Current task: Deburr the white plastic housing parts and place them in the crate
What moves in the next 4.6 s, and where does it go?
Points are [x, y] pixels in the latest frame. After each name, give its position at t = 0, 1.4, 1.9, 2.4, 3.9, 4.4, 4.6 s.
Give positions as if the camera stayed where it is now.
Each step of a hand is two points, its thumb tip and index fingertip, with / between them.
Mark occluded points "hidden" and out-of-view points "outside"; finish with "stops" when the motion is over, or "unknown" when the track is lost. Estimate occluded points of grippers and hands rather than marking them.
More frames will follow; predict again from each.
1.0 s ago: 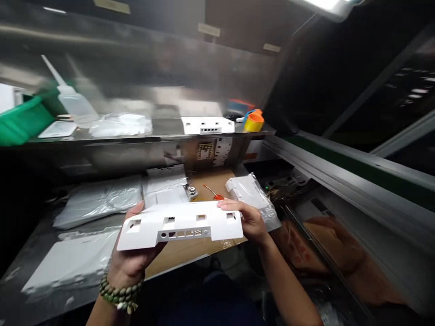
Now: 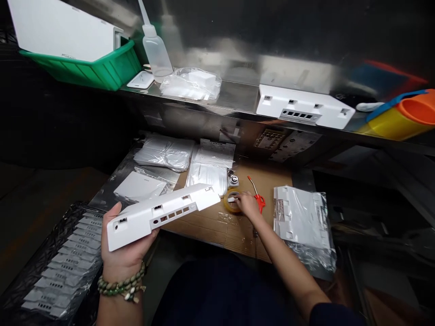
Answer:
white plastic housing: [162, 216] hidden hidden [175, 214] [183, 217] [188, 215] [191, 214]
small white deburring block: [233, 198] [230, 202] [219, 209] [206, 221] hidden [255, 190] [252, 193]
right hand: [238, 199]/[236, 197] [220, 197]/[219, 198] [210, 204]/[209, 205] [194, 215]/[192, 215] [238, 191]/[232, 190] [256, 184]/[252, 184] [254, 185]/[247, 186]

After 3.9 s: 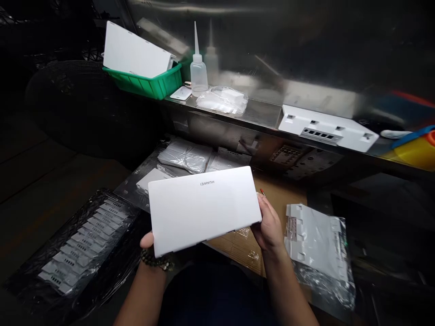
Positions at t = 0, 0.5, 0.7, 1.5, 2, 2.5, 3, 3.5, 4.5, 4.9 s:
white plastic housing: [204, 210] [209, 208] [213, 207] [217, 208] [207, 193] [194, 194] [182, 199] [199, 218] [207, 231] [209, 218]
small white deburring block: hidden [272, 197] [269, 199] [271, 199] [262, 200] [254, 202] [246, 203] [246, 171] [218, 203] [247, 201]
left hand: [143, 226]/[181, 194] [186, 213]/[187, 205] [191, 218]/[196, 211] [179, 186]/[203, 178] [180, 175]/[204, 169] [161, 177]/[182, 167] [136, 182]/[147, 165] [154, 196]/[175, 179] [209, 204]/[208, 192] [186, 201]/[196, 198]
right hand: [256, 195]/[250, 194] [275, 191]/[269, 191] [273, 191]/[265, 192] [272, 196]/[268, 192] [194, 240]/[187, 236] [215, 215]/[213, 214] [245, 197]/[242, 196] [252, 167]/[247, 166] [211, 197]/[210, 196] [245, 198]/[243, 199]

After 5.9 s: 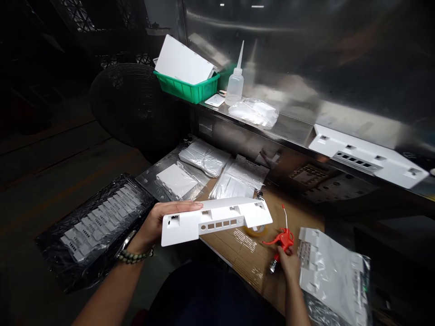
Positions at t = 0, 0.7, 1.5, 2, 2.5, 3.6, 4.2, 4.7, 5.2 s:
white plastic housing: [216, 220] [209, 222] [200, 218] [205, 215] [207, 216] [211, 216] [209, 220] [211, 215] [204, 220]
small white deburring block: hidden hidden [257, 225] [249, 205] [239, 204] [233, 208] [223, 216] [194, 233] [256, 216]
left hand: [193, 221]/[199, 209] [189, 226]/[195, 212] [178, 223]/[187, 212] [180, 219]/[193, 210] [183, 221]/[198, 214] [187, 221]/[201, 212] [187, 226]/[200, 216] [190, 225]/[200, 214] [182, 230]/[186, 213]
right hand: [280, 245]/[282, 248] [275, 237]/[278, 234] [258, 224]/[257, 222] [247, 207]/[248, 203] [243, 206]/[241, 205] [233, 216]/[232, 212] [226, 219]/[226, 218] [198, 237]/[197, 232] [256, 212]/[259, 213]

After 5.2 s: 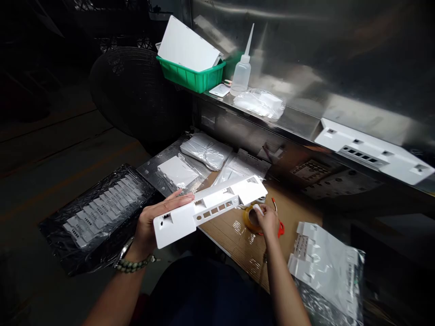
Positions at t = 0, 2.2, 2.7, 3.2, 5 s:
white plastic housing: [208, 208] hidden [165, 211] [246, 241] [227, 209]
red air blow gun: [280, 229] [207, 245] [277, 228] stops
right hand: [257, 205]/[259, 207] [200, 255]/[209, 259] [277, 226]/[280, 225] [278, 260]/[269, 252] [250, 213]/[244, 211]

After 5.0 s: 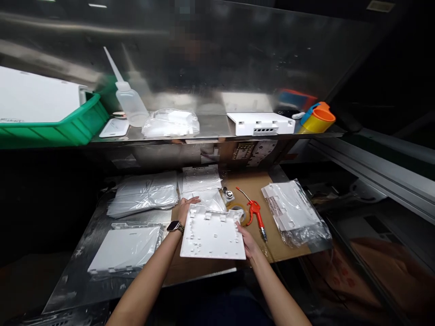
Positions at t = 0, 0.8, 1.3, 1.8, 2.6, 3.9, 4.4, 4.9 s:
white plastic housing: [213, 234] [233, 235] [237, 245] [180, 247] [127, 248] stops
small white deburring block: [237, 213] [237, 213] [237, 213] [237, 213] [240, 209] [275, 237] [280, 224] [260, 211]
clear plastic bag: [207, 206] [219, 215] [230, 244] [185, 255] [136, 250] stops
left hand: [202, 203]/[201, 199] [211, 202]/[222, 194] [237, 269]/[240, 227] [163, 288]/[159, 276] [144, 258]/[120, 266] [276, 237]/[275, 243] [288, 222]/[283, 225] [261, 207]/[250, 207]
right hand: [234, 222]/[227, 222] [244, 250]/[245, 233] [257, 252]/[262, 231] [199, 251]/[198, 230] [240, 212]/[237, 208] [281, 238]/[282, 242] [341, 219]/[335, 228] [322, 215]/[323, 215]

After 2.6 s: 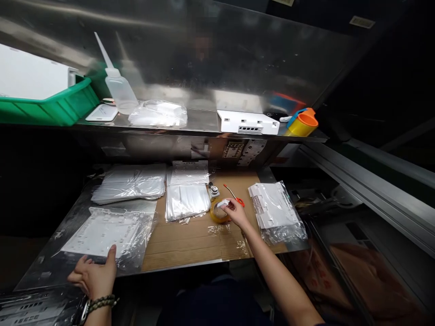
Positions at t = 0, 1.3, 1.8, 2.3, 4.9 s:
white plastic housing: hidden hidden hidden outside [227, 222]
small white deburring block: [223, 205] [253, 230] [260, 218] [245, 207] [267, 176]
left hand: [121, 243]/[96, 249] [248, 230]/[247, 236] [261, 217]/[258, 221] [243, 205]/[234, 204] [187, 200]/[204, 200]
right hand: [221, 207]/[220, 203] [253, 231]/[254, 235] [309, 217]/[303, 225] [303, 217]/[304, 218] [283, 209]/[276, 194]

